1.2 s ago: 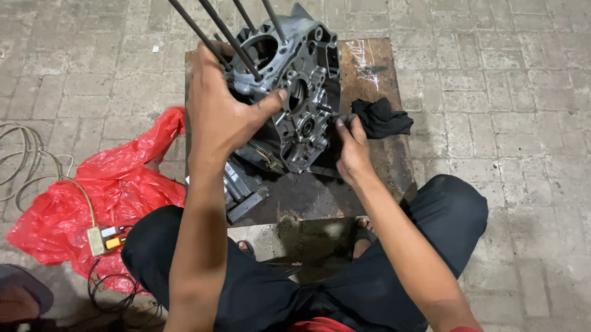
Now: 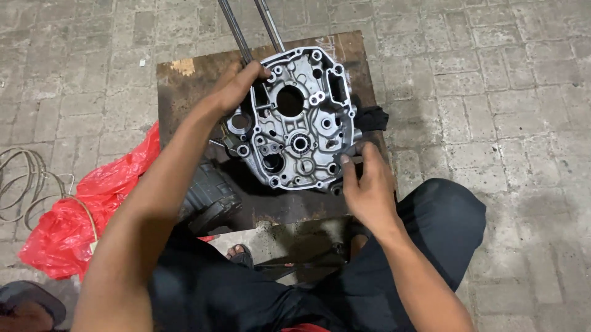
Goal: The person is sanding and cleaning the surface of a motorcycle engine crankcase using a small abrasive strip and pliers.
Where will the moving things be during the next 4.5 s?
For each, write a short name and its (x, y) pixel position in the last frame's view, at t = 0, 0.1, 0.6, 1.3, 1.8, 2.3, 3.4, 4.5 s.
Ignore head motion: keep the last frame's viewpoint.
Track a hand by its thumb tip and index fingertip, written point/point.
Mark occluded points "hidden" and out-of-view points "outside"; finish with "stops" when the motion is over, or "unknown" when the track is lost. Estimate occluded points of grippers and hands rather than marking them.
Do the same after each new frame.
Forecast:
silver engine crankcase with long studs: (295, 122) (291, 124) (285, 127) (289, 126) stops
left hand: (266, 73)/(252, 72) (261, 72)/(260, 87) (262, 80)/(252, 91) (304, 202)/(278, 128) (301, 194)/(279, 132) stops
right hand: (347, 161)/(352, 155) (343, 161)/(350, 156) (336, 152)/(342, 154) (314, 164)/(314, 155) (308, 159)/(314, 159) (311, 161)/(316, 160) stops

